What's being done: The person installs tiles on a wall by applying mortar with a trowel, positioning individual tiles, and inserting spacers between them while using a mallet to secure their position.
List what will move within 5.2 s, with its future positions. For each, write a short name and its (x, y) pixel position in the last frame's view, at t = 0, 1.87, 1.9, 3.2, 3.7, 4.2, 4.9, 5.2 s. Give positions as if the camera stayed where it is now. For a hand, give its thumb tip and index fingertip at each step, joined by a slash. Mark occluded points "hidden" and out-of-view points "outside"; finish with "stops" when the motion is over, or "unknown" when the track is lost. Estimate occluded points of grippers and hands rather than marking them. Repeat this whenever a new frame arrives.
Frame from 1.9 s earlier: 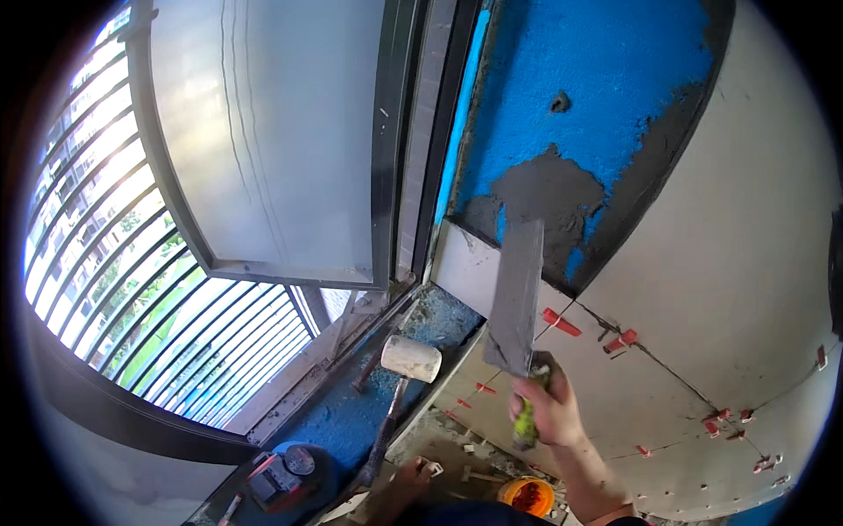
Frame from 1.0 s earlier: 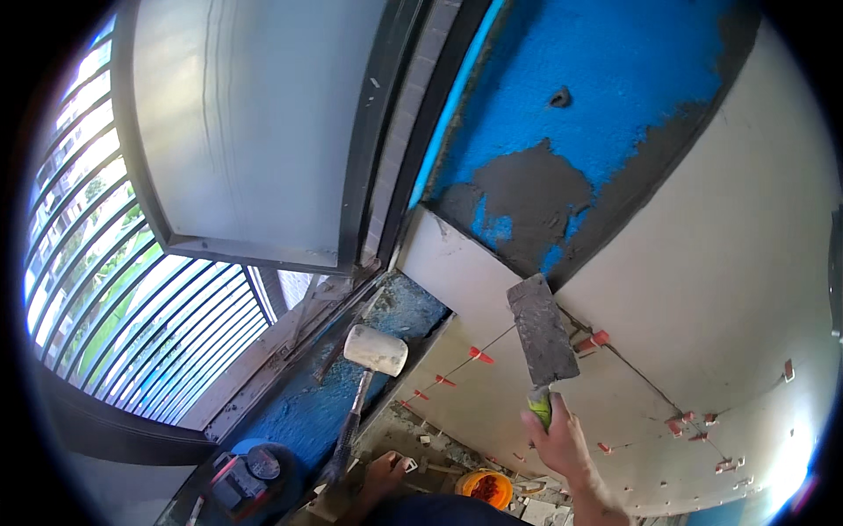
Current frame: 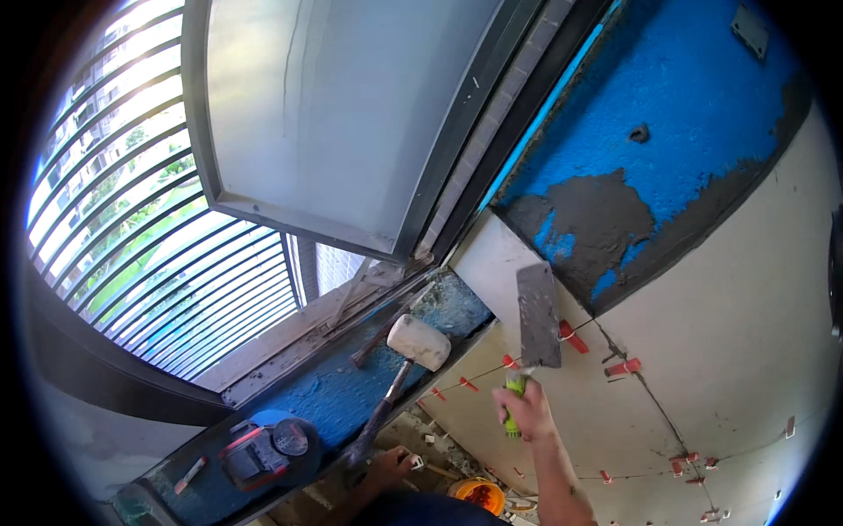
trowel with green handle: (536, 342) (612, 493) (614, 495) (610, 499) (604, 501) (605, 504) (605, 489) (602, 499)
left hand: (414, 458)/(408, 459) (491, 275)/(492, 244) (491, 265)/(492, 231) (591, 210)/(631, 170) (499, 273)/(493, 219) (527, 274)/(488, 240) (575, 364)/(557, 308) (535, 275)/(496, 242)
right hand: (497, 388)/(503, 392) (551, 488)/(555, 483) (552, 490)/(556, 484) (552, 496)/(555, 492) (545, 503)/(547, 501) (543, 503)/(546, 501) (543, 495)/(548, 492) (539, 496)/(546, 493)

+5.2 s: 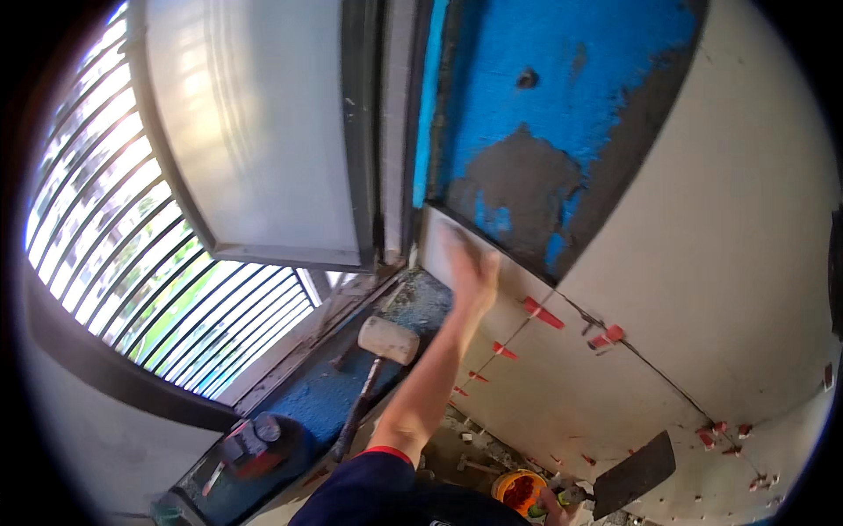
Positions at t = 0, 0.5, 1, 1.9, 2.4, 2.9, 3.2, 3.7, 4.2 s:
trowel with green handle: (614, 488) (609, 478) (620, 477) (614, 498) (610, 498) (613, 492) (614, 498) (604, 501) (587, 462)
clear plastic tile leveling clip: hidden hidden (547, 436) (432, 213) (450, 215) stops
clear plastic tile leveling clip: hidden hidden hidden hidden hidden (542, 444) (508, 290) (520, 255) (523, 263)
left hand: (492, 258)/(450, 235) (485, 229)/(431, 202) (543, 440)/(546, 435) (445, 211)/(437, 219) (454, 260)/(451, 273) (539, 445)/(548, 435) (511, 299)/(505, 296) (516, 273)/(518, 262) (507, 346)/(498, 343)
right hand: (543, 487)/(551, 484) (539, 481)/(546, 478) (544, 482)/(549, 479) (544, 493)/(549, 491) (540, 490)/(545, 490) (552, 456)/(559, 453) (549, 469)/(554, 468) (540, 479)/(542, 484) (510, 475)/(518, 473)

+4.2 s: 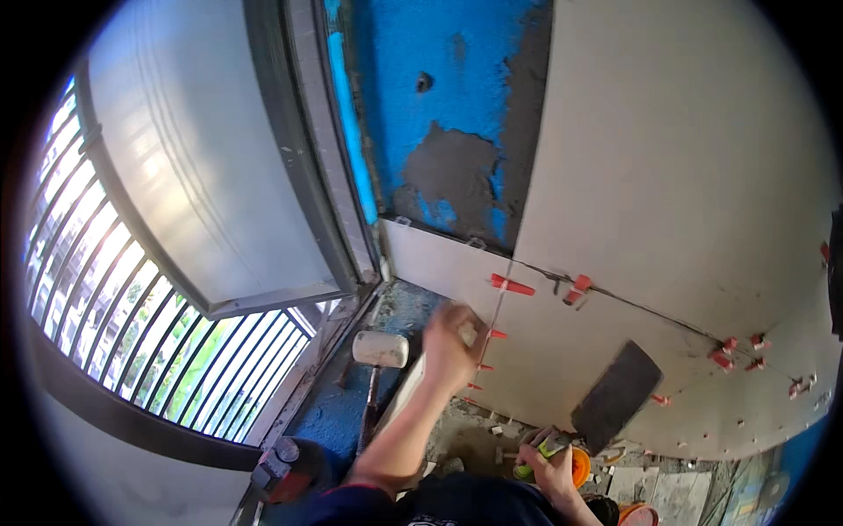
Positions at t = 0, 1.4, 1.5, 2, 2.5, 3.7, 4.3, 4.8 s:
trowel with green handle: (601, 414) (373, 299) (369, 295) (371, 290) (387, 292) (465, 432) (445, 399) (444, 401)
left hand: (483, 323)/(474, 322) (400, 447)/(393, 445) (404, 447)/(396, 444) (408, 450)/(399, 448) (403, 449)/(393, 445) (401, 460)/(395, 457) (413, 475)/(409, 472) (413, 476)/(409, 471)
right hand: (528, 446)/(536, 442) (381, 313)/(380, 327) (375, 310)/(374, 322) (387, 304)/(385, 314) (405, 302)/(399, 307) (472, 433)/(473, 443) (451, 401)/(453, 407) (450, 406)/(452, 410)

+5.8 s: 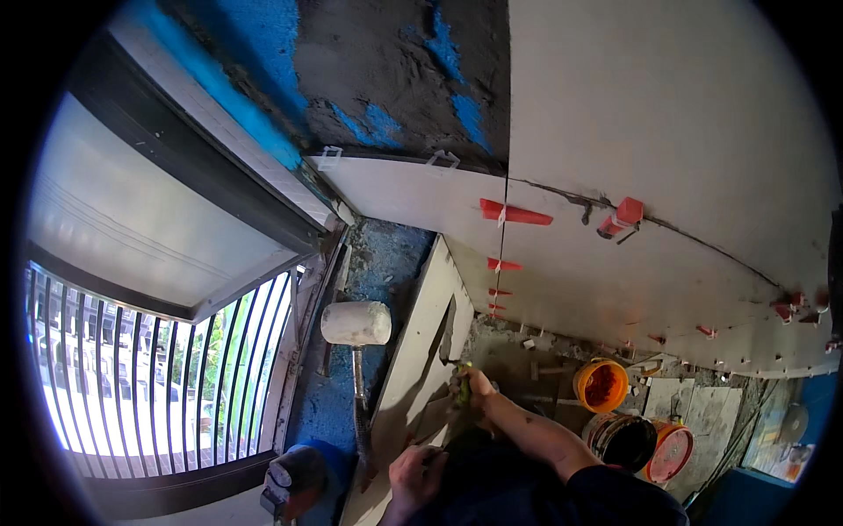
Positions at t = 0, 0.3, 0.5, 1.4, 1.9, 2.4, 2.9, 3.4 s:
trowel with green handle: (450, 362) (503, 397) (564, 377) (586, 395) (593, 413) (603, 412) (601, 408) (588, 392)
left hand: (441, 457)/(434, 454) (454, 450)/(447, 444) (469, 447)/(460, 442) (497, 422)/(484, 427) (509, 407)/(491, 407) (500, 209)/(490, 224) (523, 188)/(486, 199) (539, 345)/(525, 348)
right hand: (459, 369)/(458, 375) (522, 374)/(513, 383) (573, 391)/(571, 399) (596, 412)/(600, 419) (601, 434)/(604, 439) (605, 432)/(609, 436) (609, 425)/(612, 429) (597, 408)/(601, 412)

